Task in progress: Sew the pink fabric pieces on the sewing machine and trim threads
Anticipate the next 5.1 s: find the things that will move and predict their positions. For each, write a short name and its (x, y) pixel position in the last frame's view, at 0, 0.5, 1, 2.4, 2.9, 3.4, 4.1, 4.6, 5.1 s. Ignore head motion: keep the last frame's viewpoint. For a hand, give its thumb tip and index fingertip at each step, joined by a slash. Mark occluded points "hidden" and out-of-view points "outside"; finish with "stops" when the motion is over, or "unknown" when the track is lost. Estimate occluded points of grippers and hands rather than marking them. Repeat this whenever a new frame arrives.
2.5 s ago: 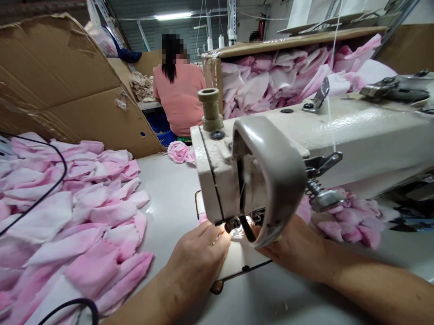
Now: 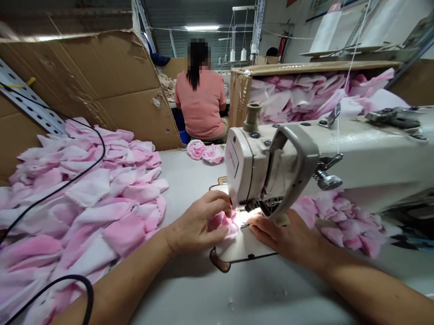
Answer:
pink fabric flower: (225, 223) (229, 217) (232, 219) (234, 226) (234, 228) (236, 231) (236, 220) stops
left hand: (225, 224)/(230, 220) (221, 216)/(222, 219) (227, 216)/(233, 214) (232, 226)/(236, 232) (236, 222)/(230, 229) (234, 222)/(240, 229) (239, 231)/(246, 226) (236, 226)/(244, 224) (238, 228)/(241, 224)
right hand: (255, 224)/(251, 225) (253, 225)/(247, 225) (257, 226)/(251, 227) (258, 230)/(264, 241) (259, 230)/(265, 242) (259, 230)/(265, 240) (265, 226)/(275, 241) (265, 222)/(271, 237) (265, 223)/(269, 237)

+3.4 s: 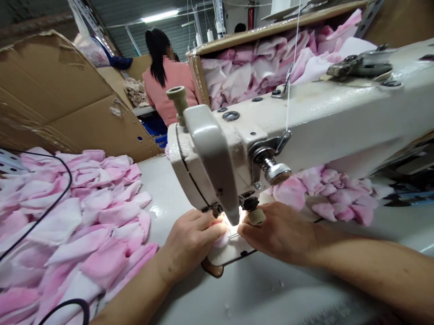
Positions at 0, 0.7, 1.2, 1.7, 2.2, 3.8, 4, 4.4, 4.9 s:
pink fabric flower: (222, 237) (220, 225) (220, 226) (219, 223) (220, 227) (224, 229) stops
left hand: (218, 228)/(227, 232) (224, 236)/(233, 229) (222, 231)/(231, 226) (224, 233)/(227, 227) (221, 233)/(226, 225) (222, 230)/(229, 222) (224, 232)/(231, 224) (226, 234)/(231, 225) (224, 232)/(227, 226)
right hand: (246, 229)/(255, 238) (251, 224)/(264, 238) (251, 220)/(259, 234) stops

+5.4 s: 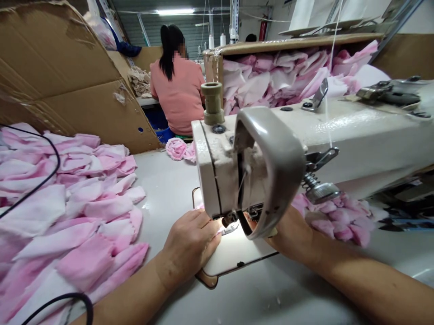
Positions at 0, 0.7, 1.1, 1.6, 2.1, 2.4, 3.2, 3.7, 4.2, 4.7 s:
metal tweezers: hidden (237, 236) (233, 235) (236, 231) (228, 234) (228, 233) (232, 230) (232, 228) (234, 226) (231, 232)
left hand: (218, 230)/(219, 230) (213, 228)/(214, 238) (217, 231)/(222, 232) (221, 237)/(225, 235) (212, 228)/(219, 228) (212, 236)/(219, 232) (212, 234)/(220, 234) (212, 231)/(219, 231) (215, 229)/(217, 229) (216, 229)/(219, 229)
right hand: (251, 214)/(252, 222) (253, 227)/(255, 236) (247, 234)/(250, 243) (256, 231)/(269, 243) (246, 231)/(246, 239) (247, 231)/(252, 241) (247, 230)/(249, 239) (249, 229)/(258, 241) (248, 227)/(250, 232) (246, 227)/(254, 240)

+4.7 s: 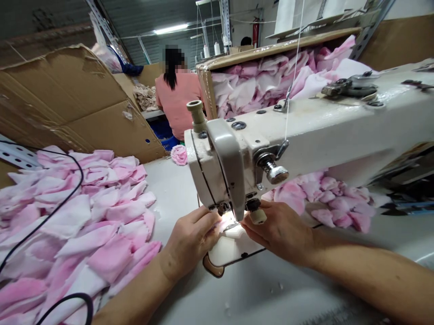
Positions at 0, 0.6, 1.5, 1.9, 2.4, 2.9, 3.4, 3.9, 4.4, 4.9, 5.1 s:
pink fabric flower: (222, 222) (221, 223) (220, 227) (215, 222) (207, 216) (205, 213) (207, 211) (217, 222) (221, 229) stops
metal tweezers: (233, 225) (236, 223) (242, 220) hidden hidden hidden hidden (242, 221) (245, 227) (238, 232) (236, 232)
left hand: (219, 223)/(222, 223) (222, 227)/(225, 224) (219, 224)/(222, 226) (227, 233)/(234, 235) (226, 238)/(239, 234) (221, 240)/(234, 223) (221, 244)/(232, 225) (212, 217)/(215, 227) (216, 224)/(215, 232) (222, 231)/(223, 234) (218, 222)/(209, 235)
right hand: (245, 220)/(254, 231) (250, 220)/(255, 230) (259, 220)/(265, 228) unknown

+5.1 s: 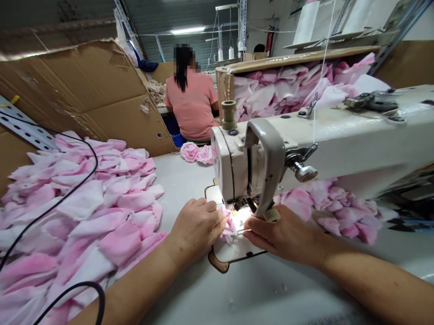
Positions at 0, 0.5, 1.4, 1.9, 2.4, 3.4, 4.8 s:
pink fabric flower: (229, 223) (233, 215) (225, 212) (227, 211) (224, 207) (223, 206) (219, 205)
metal tweezers: (243, 229) (239, 230) (245, 224) (245, 221) (253, 214) hidden hidden
left hand: (225, 218)/(215, 229) (234, 239)/(238, 232) (231, 226)/(236, 227) (234, 224)/(234, 229) (235, 232)/(242, 228) (236, 237)/(242, 233) (233, 230)/(239, 234)
right hand: (248, 230)/(256, 235) (248, 226)/(254, 235) (255, 225)/(262, 231) (258, 216)/(266, 224) (264, 211)/(274, 222) (261, 215)/(267, 222) (260, 213)/(259, 220)

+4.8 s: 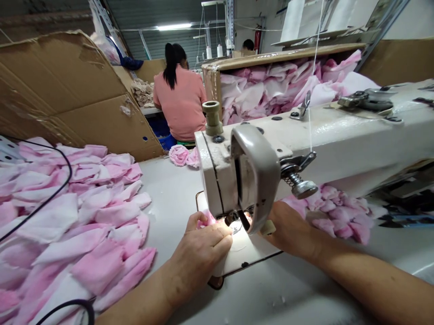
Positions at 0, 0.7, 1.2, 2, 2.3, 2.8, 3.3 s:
pink fabric flower: (209, 220) (213, 222) (214, 222) (214, 229) (220, 236) (211, 290) (211, 290)
metal tweezers: hidden hidden hidden (338, 219) (320, 216) (297, 263) (279, 312)
small pink fabric petal: hidden hidden hidden (323, 219) (303, 220) (285, 268) outside
left hand: (227, 242)/(234, 246) (225, 244)/(233, 244) (221, 246)/(232, 243) (218, 244)/(230, 245) (222, 246)/(233, 248) (250, 274)/(255, 263) outside

